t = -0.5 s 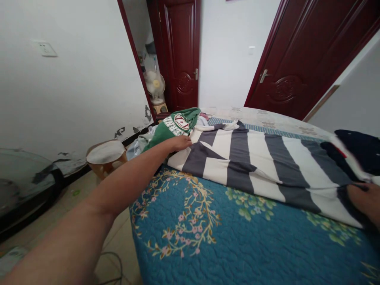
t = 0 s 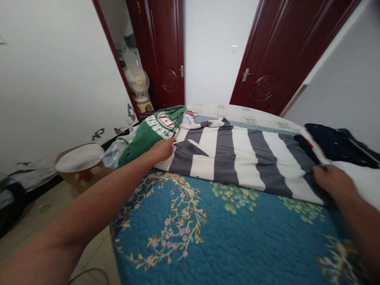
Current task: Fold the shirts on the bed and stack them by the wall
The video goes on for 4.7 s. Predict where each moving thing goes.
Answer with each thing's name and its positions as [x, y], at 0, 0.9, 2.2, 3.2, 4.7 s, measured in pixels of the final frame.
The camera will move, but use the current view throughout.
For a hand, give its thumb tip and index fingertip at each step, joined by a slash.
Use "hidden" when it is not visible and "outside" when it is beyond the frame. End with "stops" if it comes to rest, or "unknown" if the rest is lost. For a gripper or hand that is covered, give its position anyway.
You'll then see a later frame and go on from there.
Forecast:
grey and white striped shirt: [236, 157] [230, 151] [234, 154] stops
left hand: [172, 148]/[175, 142] [168, 159]/[169, 156] [190, 134]/[185, 131] [202, 147]/[203, 142] [211, 138]/[209, 136]
right hand: [315, 170]/[314, 170] [322, 173]/[323, 176] [272, 172]/[268, 167] stops

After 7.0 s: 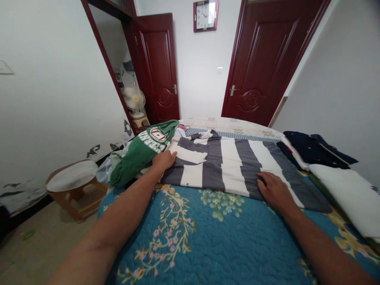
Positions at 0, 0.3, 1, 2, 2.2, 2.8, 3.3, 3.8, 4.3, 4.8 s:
left hand: [175, 154]/[170, 157] [165, 160]/[165, 155] [156, 167]/[157, 166] [181, 176]/[177, 164] [180, 175]/[175, 163] [203, 178]/[205, 168] [207, 182]/[204, 168] [207, 182]/[203, 168] [186, 173]/[179, 162] [180, 170]/[170, 160]
right hand: [259, 180]/[257, 175] [259, 180]/[258, 175] [260, 180]/[259, 175] [265, 181]/[268, 175] [266, 179]/[269, 174] [201, 190]/[202, 176] [208, 181]/[209, 171] [211, 176]/[221, 166] [265, 181]/[277, 174] [292, 183]/[301, 178]

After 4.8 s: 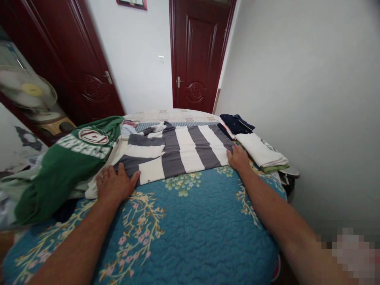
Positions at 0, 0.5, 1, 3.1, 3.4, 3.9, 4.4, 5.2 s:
left hand: [137, 171]/[121, 164] [147, 174]/[147, 165] [146, 174]/[142, 164] [148, 173]/[140, 161] [170, 190]/[171, 172] [167, 189]/[169, 174] [145, 183]/[132, 174] [131, 171]/[124, 169]
right hand: [228, 152]/[232, 147] [204, 157]/[207, 151] [217, 148]/[222, 143] unknown

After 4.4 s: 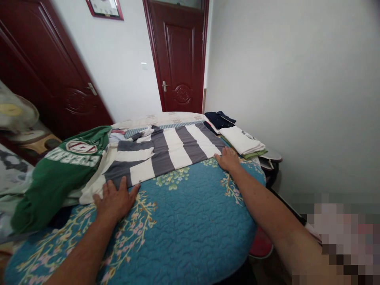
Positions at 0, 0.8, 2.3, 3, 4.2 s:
left hand: [136, 185]/[123, 178] [122, 175]/[115, 175] [118, 170]/[121, 167] [117, 169]/[117, 156] [118, 172]/[120, 172]
right hand: [216, 155]/[224, 149] [217, 155]/[222, 151] [137, 138]/[140, 140] [150, 174]/[140, 171] [152, 164]/[147, 164]

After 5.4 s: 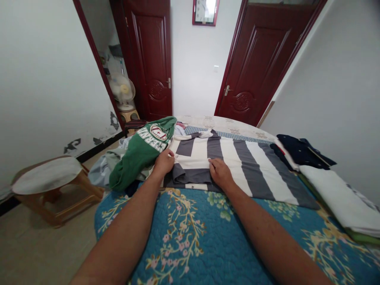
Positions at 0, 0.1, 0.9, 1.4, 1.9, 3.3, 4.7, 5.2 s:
left hand: [173, 160]/[176, 158] [172, 160]/[177, 157] [173, 156]/[172, 158] [174, 155]/[174, 150] [173, 158]/[173, 151] [184, 173]/[181, 160] [163, 179]/[167, 175] [164, 181]/[172, 174]
right hand: [211, 164]/[207, 160] [211, 165]/[207, 161] [212, 165]/[207, 162] [212, 165]/[208, 161] [211, 165]/[209, 159] [249, 186]/[253, 175] [313, 200]/[305, 192] [308, 202]/[296, 191]

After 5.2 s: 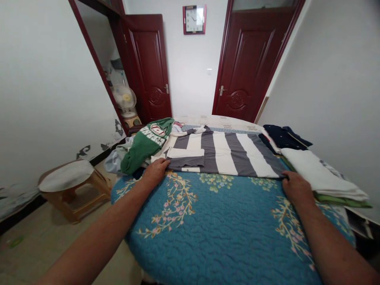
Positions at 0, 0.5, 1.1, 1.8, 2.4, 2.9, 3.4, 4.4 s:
grey and white striped shirt: [216, 153] [216, 155] [219, 166] [219, 166] [218, 168] [217, 170] [221, 170] [217, 174]
left hand: [163, 168]/[170, 163] [161, 169]/[166, 166] [153, 184]/[159, 180] [177, 172]/[181, 167] [191, 167]/[191, 159] [183, 149]/[176, 144] [170, 146]/[170, 145] [178, 138]/[179, 135]
right hand: [285, 178]/[277, 170] [290, 182]/[286, 179] [314, 212]/[307, 203] [272, 187]/[270, 182] [250, 174]/[251, 166] [256, 171]/[258, 167] unknown

